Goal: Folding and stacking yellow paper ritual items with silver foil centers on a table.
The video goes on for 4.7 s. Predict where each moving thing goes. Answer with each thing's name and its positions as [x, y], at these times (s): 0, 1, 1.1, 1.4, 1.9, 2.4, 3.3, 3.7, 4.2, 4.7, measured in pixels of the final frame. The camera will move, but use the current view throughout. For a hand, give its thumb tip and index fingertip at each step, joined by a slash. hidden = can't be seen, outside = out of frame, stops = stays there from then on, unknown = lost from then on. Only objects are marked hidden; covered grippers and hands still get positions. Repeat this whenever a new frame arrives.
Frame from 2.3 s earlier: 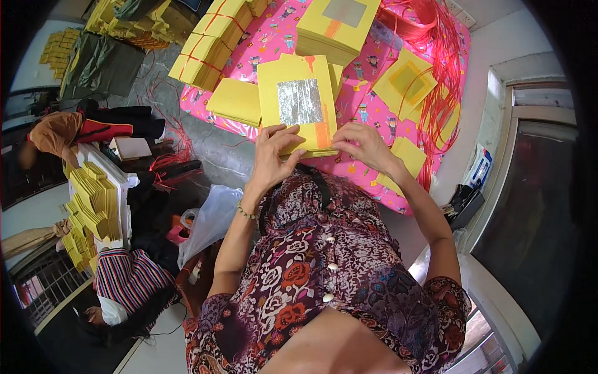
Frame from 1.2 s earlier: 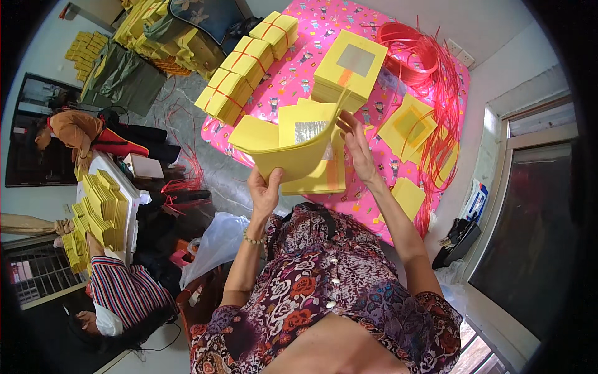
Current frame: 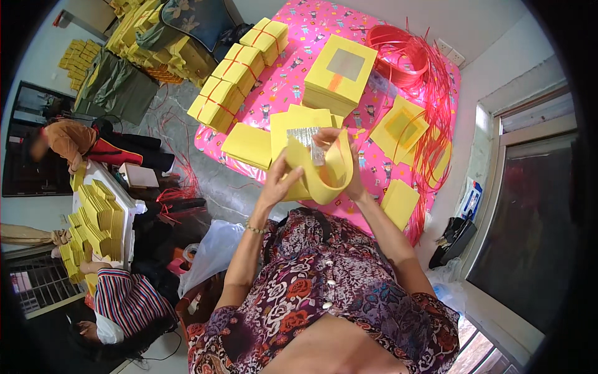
sheaf of yellow joss paper with silver foil: [322, 176] [324, 160] [324, 161] [330, 156] [339, 168] [341, 169] [357, 174] [357, 174] [361, 169] [365, 180]
left hand: [301, 168]/[301, 150] [312, 161]/[308, 148] [312, 161]/[308, 149] [318, 159]/[314, 141] [334, 160]/[333, 144] [338, 161]/[336, 144] [347, 177]/[338, 151] [350, 173]/[345, 149] [357, 163]/[354, 151] [362, 176]/[358, 156]
right hand: [356, 143]/[323, 130] [328, 176]/[336, 147] [325, 175]/[334, 148] [332, 172]/[336, 152] [347, 171]/[343, 160] [351, 171]/[346, 161] [356, 186]/[361, 164] [361, 179]/[365, 159] [379, 160]/[368, 155] [388, 167]/[380, 165]

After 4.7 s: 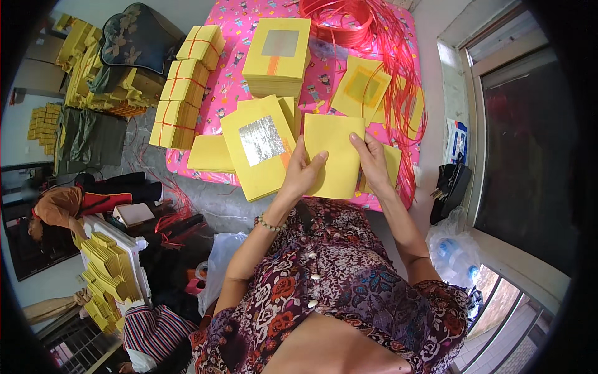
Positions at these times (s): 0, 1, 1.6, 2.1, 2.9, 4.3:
sheaf of yellow joss paper with silver foil: [333, 154] [341, 157] [351, 166] [377, 168] [380, 168] [362, 164]
left hand: [327, 152]/[319, 132] [324, 155]/[319, 138] [334, 165]/[332, 147] [348, 170]/[345, 157] [289, 163]/[287, 152] [283, 190]/[276, 173]
right hand: [352, 134]/[344, 134] [347, 171]/[341, 175] [361, 160]/[356, 164] [376, 171]/[372, 166] [389, 170]/[394, 168] [314, 177]/[311, 169]

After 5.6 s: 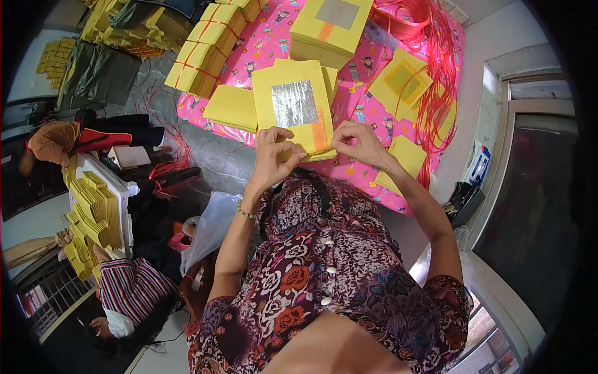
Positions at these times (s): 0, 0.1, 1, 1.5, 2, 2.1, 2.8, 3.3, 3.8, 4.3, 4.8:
right hand: [335, 145]/[338, 146] [336, 145]/[338, 145] [337, 155]/[339, 146] [328, 139]/[333, 134] [311, 150]/[313, 143] [311, 151]/[312, 142] [313, 152]/[311, 142] [313, 152]/[313, 142] [315, 153]/[315, 142] stops

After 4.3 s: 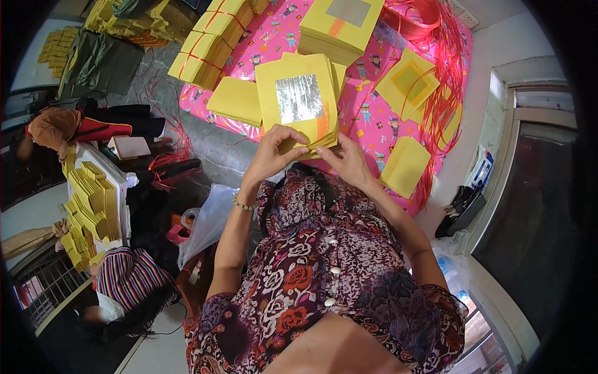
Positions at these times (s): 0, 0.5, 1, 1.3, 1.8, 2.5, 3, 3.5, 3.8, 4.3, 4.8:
right hand: [320, 150]/[319, 137] [324, 152]/[322, 140] [322, 151]/[319, 142] [321, 150]/[319, 142] [322, 149]/[320, 141] [324, 150]/[322, 142] [323, 149]/[320, 141] [324, 150]/[322, 142] [326, 150]/[321, 143] [343, 140]/[328, 127] [336, 117]/[333, 110]

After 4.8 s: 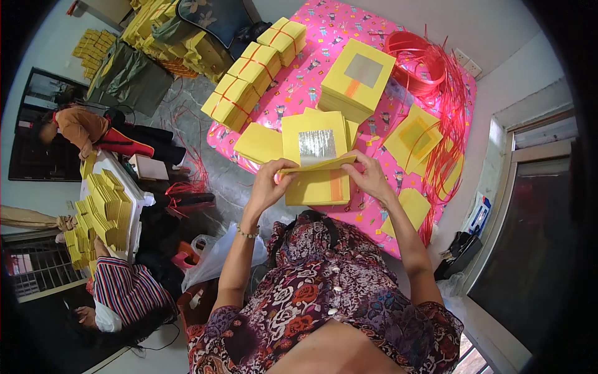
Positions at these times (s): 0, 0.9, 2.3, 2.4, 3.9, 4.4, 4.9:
sheaf of yellow joss paper with silver foil: [317, 152] [316, 137] [321, 143] stops
left hand: [295, 178]/[295, 168] [298, 137]/[292, 130] [303, 148]/[295, 131] [304, 149]/[297, 132] [326, 152]/[325, 138] [325, 152]/[318, 131] [324, 154]/[317, 132]
right hand: [346, 168]/[343, 163] [334, 136]/[338, 132] [341, 141]/[351, 146] [341, 141]/[351, 145] [320, 125]/[317, 118] [321, 126]/[318, 116] [332, 177]/[327, 149]

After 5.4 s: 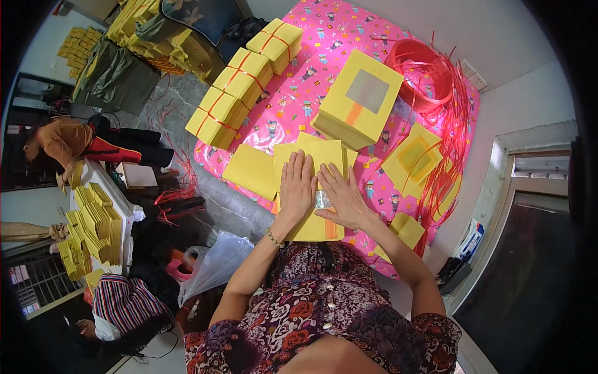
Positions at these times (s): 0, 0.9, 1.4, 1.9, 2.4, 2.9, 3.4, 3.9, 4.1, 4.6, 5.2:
sheaf of yellow joss paper with silver foil: [311, 164] [313, 166] [313, 171] [325, 168] [388, 189] [406, 239] stops
left hand: [314, 178]/[307, 156] [317, 186]/[308, 155] [288, 172]/[273, 151] [284, 175]/[275, 156] [311, 191]/[307, 171] [304, 197]/[307, 182] [304, 197]/[306, 184] [304, 197]/[307, 183] [306, 206]/[309, 192] [309, 232]/[309, 208] [311, 231]/[309, 207]
right hand: [317, 212]/[320, 173] [316, 223]/[323, 185] [328, 197]/[336, 170] [333, 175]/[343, 159] [396, 169]/[393, 162] [413, 222]/[409, 217] [409, 221]/[407, 216] [408, 219]/[408, 212] [408, 215]/[409, 207] [346, 225]/[341, 213] [347, 220]/[342, 214]

